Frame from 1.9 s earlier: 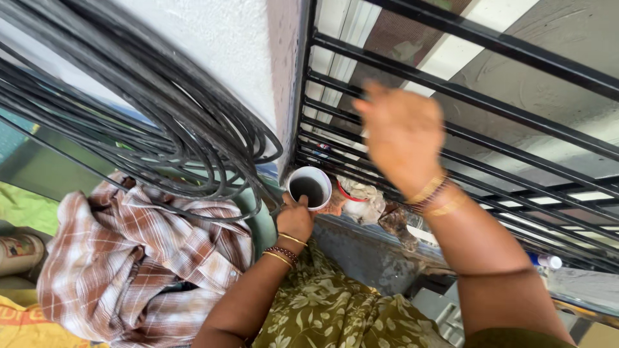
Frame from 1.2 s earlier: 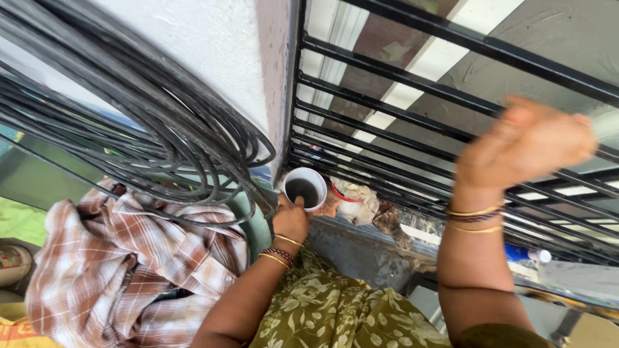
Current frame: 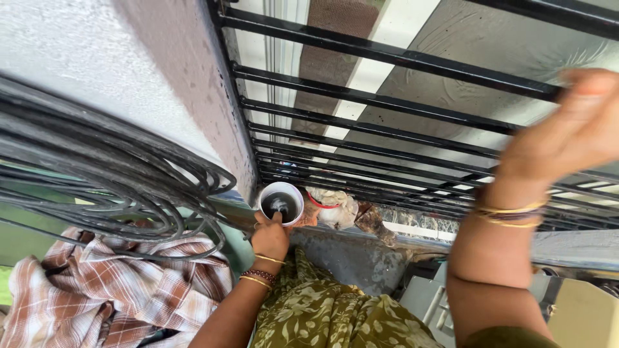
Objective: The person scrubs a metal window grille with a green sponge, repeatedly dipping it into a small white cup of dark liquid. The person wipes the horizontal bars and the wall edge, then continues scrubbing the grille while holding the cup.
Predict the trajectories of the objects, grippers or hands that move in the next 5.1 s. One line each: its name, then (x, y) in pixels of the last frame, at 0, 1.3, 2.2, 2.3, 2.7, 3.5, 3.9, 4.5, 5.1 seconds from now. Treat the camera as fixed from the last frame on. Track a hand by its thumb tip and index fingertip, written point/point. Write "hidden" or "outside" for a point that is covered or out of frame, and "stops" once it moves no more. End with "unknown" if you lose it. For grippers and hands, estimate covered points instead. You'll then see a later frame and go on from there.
right hand: (581, 89)/(571, 87) (541, 30)/(546, 1) (415, 157)/(402, 148) (397, 174)/(386, 170) (332, 154)/(336, 146) (422, 168)/(431, 162) (395, 191)/(395, 187) (259, 160)/(262, 154) (398, 170)/(398, 168)

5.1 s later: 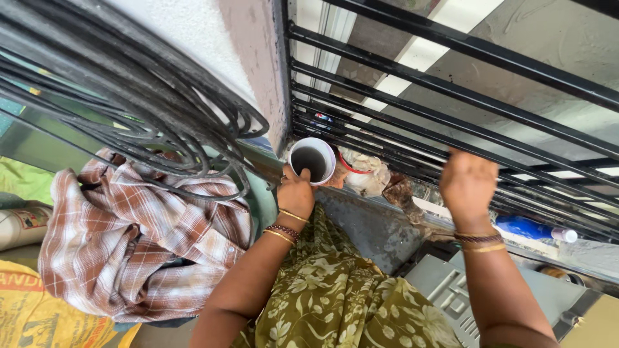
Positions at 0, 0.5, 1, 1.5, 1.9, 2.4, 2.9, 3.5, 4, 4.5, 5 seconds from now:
green scrub sponge: hidden hidden hidden hidden hidden (311, 155) (294, 110) hidden hidden hidden (289, 114)
right hand: (449, 154)/(450, 152) (317, 172)/(310, 166) (305, 177)/(304, 174) (311, 166)/(306, 163) (307, 158)/(307, 157) (312, 159)/(314, 143) (295, 127)/(300, 105) (291, 144)/(287, 118) (309, 168)/(312, 167) (311, 168)/(310, 160) (296, 132)/(289, 121)

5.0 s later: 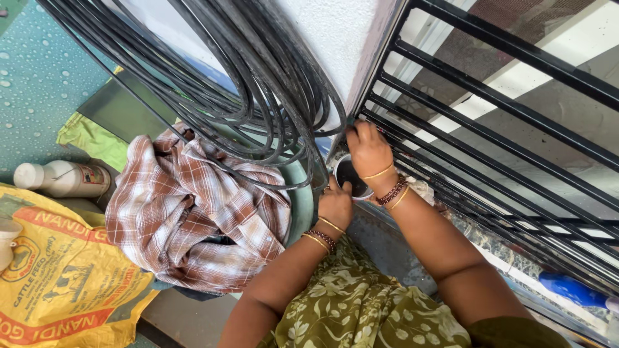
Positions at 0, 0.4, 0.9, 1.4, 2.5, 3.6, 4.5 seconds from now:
green scrub sponge: (350, 124) (354, 150) (353, 129) (346, 135) hidden hidden hidden
left hand: (346, 196)/(342, 189) (345, 195)/(342, 189) (349, 200)/(341, 190) (349, 200)/(341, 191) (342, 207)/(339, 196) (343, 209)/(338, 201) (348, 202)/(345, 196)
right hand: (353, 142)/(349, 130) (360, 153)/(362, 145) (360, 128)/(365, 124) (353, 136)/(354, 128) (352, 189)/(347, 188) (371, 163)/(371, 157) (348, 193)/(344, 188)

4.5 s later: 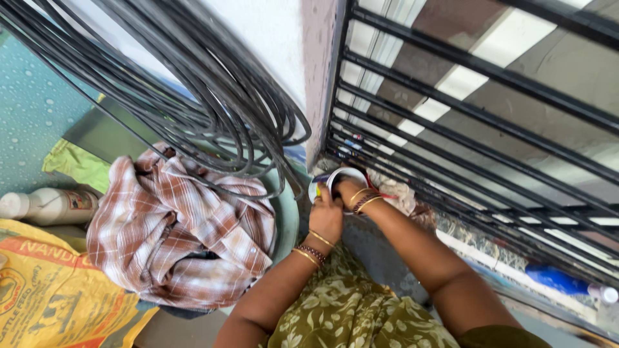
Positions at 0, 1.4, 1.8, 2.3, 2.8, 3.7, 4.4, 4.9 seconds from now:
green scrub sponge: hidden hidden hidden hidden hidden (426, 57) outside outside
right hand: (337, 198)/(333, 193) (356, 176)/(348, 164) (364, 72)/(365, 40) (421, 109)/(423, 89) (563, 148)/(581, 125) (406, 74)/(432, 69) (359, 12)/(350, 3) (355, 15)/(354, 14)

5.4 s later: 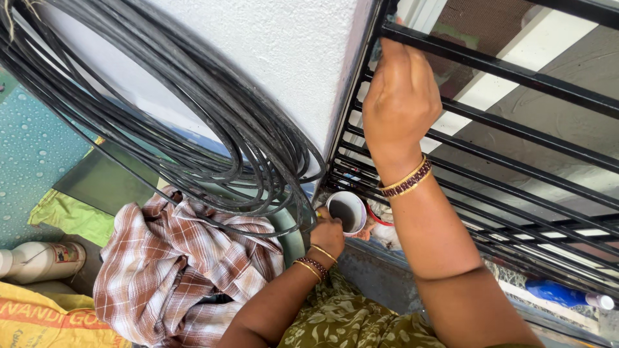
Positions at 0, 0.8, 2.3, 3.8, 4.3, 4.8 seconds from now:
green scrub sponge: (391, 21) (415, 41) (367, 67) (355, 124) (351, 117) (353, 115)
right hand: (389, 55)/(387, 32) (412, 59)/(411, 47) (361, 80)/(361, 81) (358, 142)/(352, 139) (345, 153)/(358, 106) (327, 168)/(346, 127)

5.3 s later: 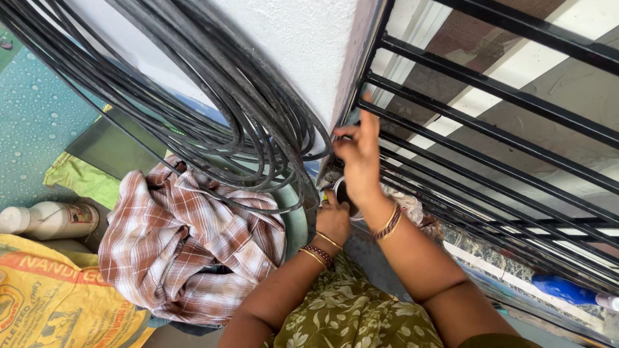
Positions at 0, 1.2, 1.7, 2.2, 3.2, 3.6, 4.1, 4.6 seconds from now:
small white cup: (345, 196) (346, 194) (357, 196) (347, 197) (352, 191) (349, 187) (350, 183) (348, 182)
green scrub sponge: hidden (350, 132) (350, 132) (363, 145) (389, 174) (397, 177) (376, 186) (394, 177)
left hand: (343, 214)/(340, 209) (345, 217)/(340, 207) (348, 214)/(339, 192) (347, 220)/(339, 205) (347, 215)/(341, 199) (358, 211)/(344, 190) (337, 182)/(339, 175) (343, 185)/(347, 189)
right hand: (344, 149)/(362, 100) (342, 160)/(360, 119) (334, 176)/(345, 139) (336, 151)/(340, 136) (419, 153)/(378, 157) (391, 191)/(382, 139) (375, 196)/(352, 166) (389, 186)/(381, 173)

